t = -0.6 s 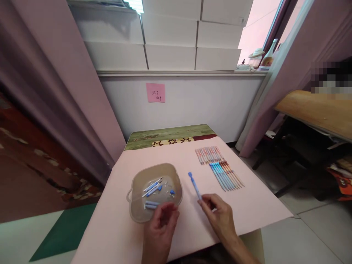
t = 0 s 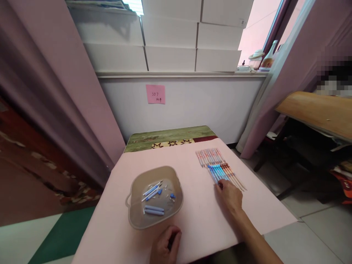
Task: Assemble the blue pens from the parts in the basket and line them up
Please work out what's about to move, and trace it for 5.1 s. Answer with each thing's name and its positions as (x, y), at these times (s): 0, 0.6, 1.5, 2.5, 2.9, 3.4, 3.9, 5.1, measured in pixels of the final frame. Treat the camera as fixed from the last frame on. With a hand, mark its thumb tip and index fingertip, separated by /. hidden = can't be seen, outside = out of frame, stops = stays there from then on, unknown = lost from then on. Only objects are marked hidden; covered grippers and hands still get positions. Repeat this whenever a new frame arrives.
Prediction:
blue pen: (214, 177) (215, 176) (217, 184) stops
light blue lower pen barrel: (154, 213) (154, 213) (154, 213) (130, 213) (120, 214) (124, 215) (132, 212) (165, 212)
white pen refill: (152, 191) (152, 191) (152, 191) (152, 191) (152, 191) (146, 208) (159, 180) (184, 208)
left hand: (180, 233)/(181, 236) (181, 232)/(181, 235) (131, 211)/(131, 209) unknown
right hand: (219, 185)/(219, 185) (218, 182)/(219, 183) (172, 216)/(173, 208) (189, 210)/(186, 209) (159, 197)/(160, 199) (156, 198)/(157, 201) (164, 186)/(163, 181) (189, 209)/(185, 203)

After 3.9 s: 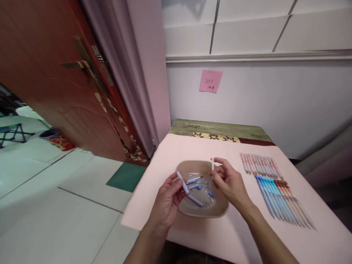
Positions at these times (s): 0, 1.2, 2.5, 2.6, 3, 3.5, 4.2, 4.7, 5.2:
light blue lower pen barrel: (183, 183) (210, 196) (231, 196) (231, 196) (246, 191) (245, 196) (236, 193) (232, 192) (222, 175)
white pen refill: (213, 166) (248, 206) (244, 193) (244, 193) (257, 179) (251, 181) (239, 178) (235, 177) (205, 173)
light blue lower pen barrel: (195, 200) (195, 200) (195, 200) (195, 200) (195, 200) (195, 200) (195, 200) (192, 187) (189, 171)
left hand: (183, 181)/(180, 173) (212, 196)/(208, 191) (224, 206)/(221, 207) (225, 206)/(222, 207) (194, 179)/(195, 179) (198, 186)/(203, 186) (189, 177)/(192, 179) unknown
right hand: (212, 173)/(209, 167) (243, 208)/(238, 200) (238, 197)/(235, 194) (235, 198)/(232, 193) (249, 192)/(246, 186) (250, 196)/(245, 193) (238, 194)/(235, 191) (234, 193)/(230, 190) (225, 184)/(221, 182)

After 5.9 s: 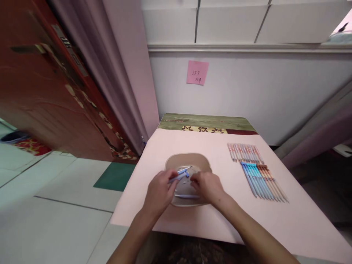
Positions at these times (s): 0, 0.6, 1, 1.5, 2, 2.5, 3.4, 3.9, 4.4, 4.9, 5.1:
light blue lower pen barrel: (174, 180) (188, 182) (188, 182) (188, 182) (188, 182) (188, 182) (188, 182) (188, 182) (185, 182) (192, 158) (190, 165)
blue upper pen barrel: hidden hidden hidden (186, 175) (157, 175) (165, 175) (197, 190) (172, 176) (162, 177) (156, 175) (158, 176)
left hand: (178, 180)/(179, 178) (182, 175)/(184, 176) (180, 178)/(181, 180) (181, 173)/(184, 175) (158, 176)/(158, 175) (166, 177)/(167, 173) (200, 193)/(199, 188) (168, 176)/(171, 172) (160, 178)/(162, 173) (154, 177)/(156, 172) (157, 178)/(159, 172)
right hand: (195, 183)/(193, 183) (220, 176)/(219, 178) (227, 178)/(224, 181) (224, 179)/(222, 182) (203, 172)/(200, 172) (191, 171)/(186, 170) (201, 188)/(195, 185) (220, 170)/(218, 168) (195, 178)/(192, 180) (201, 161)/(200, 162) (196, 172)/(196, 173)

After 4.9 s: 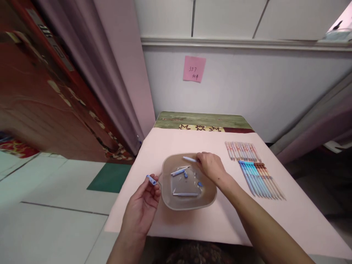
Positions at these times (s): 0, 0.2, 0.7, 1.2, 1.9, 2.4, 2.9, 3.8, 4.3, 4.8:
light blue lower pen barrel: (190, 159) (189, 166) (184, 187) stops
blue upper pen barrel: (152, 180) (154, 181) (157, 180) (158, 181) (156, 181) (154, 182) (157, 182) (160, 183) (161, 182) (165, 182)
left hand: (150, 181)/(152, 175) (153, 182)/(156, 176) (155, 183)/(158, 177) (158, 183)/(160, 177) (156, 182)/(157, 178) (154, 182)/(155, 178) (157, 183)/(158, 179) (159, 182)/(161, 179) (160, 183)/(162, 179) (163, 184)/(165, 179)
right hand: (199, 161)/(199, 162) (195, 174)/(194, 174) (193, 170)/(192, 172) (193, 170)/(194, 169) (182, 176)/(180, 177) (179, 179)/(179, 179) (175, 185)/(175, 184) (193, 173)/(190, 174) (197, 177)/(195, 178) (198, 171)/(195, 171)

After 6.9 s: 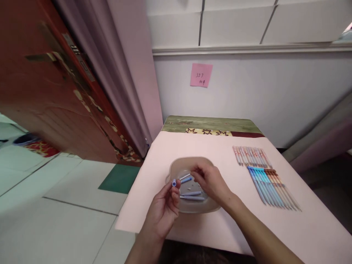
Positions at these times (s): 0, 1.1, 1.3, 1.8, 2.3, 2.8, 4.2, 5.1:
blue upper pen barrel: (174, 183) (202, 191) (199, 191) (178, 181) (175, 182) (179, 183) (184, 182) (166, 178)
left hand: (172, 185)/(175, 181) (201, 189)/(203, 190) (193, 187)/(197, 187) (176, 182)/(178, 180) (173, 182)/(174, 180) (177, 183)/(178, 181) (182, 183)/(185, 182) (164, 178)/(167, 175)
right hand: (193, 172)/(191, 174) (211, 198)/(209, 196) (216, 193)/(216, 189) (210, 180)/(206, 180) (203, 185)/(201, 186) (208, 179)/(206, 180) (209, 183)/(210, 183) (200, 185)/(197, 187)

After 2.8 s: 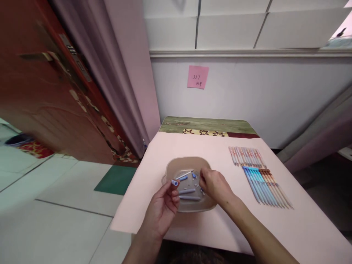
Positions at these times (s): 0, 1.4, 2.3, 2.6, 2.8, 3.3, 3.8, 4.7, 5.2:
light blue lower pen barrel: (187, 191) (187, 191) (187, 191) (184, 189) (187, 175) (186, 177) (169, 176) (179, 176) (191, 177)
blue upper pen barrel: (174, 183) (179, 182) (162, 178) (165, 178) (166, 177) (182, 183) (161, 178) (172, 175) (180, 176)
white pen refill: (185, 174) (185, 174) (185, 174) (185, 174) (185, 174) (185, 174) (185, 174) (210, 169) (230, 197)
left hand: (172, 183)/(173, 181) (177, 182)/(180, 181) (160, 178)/(162, 175) (164, 180)/(166, 175) (167, 178)/(169, 175) (180, 183)/(183, 179) (159, 178)/(163, 173) (169, 174)/(171, 171) (177, 176)/(180, 173)
right hand: (203, 179)/(201, 180) (203, 182)/(205, 182) (196, 185)/(193, 187) (194, 185)/(192, 186) (193, 184)/(193, 184) (190, 186)/(189, 190) (194, 168)/(193, 171) (208, 172)/(207, 169) (216, 196)/(216, 193)

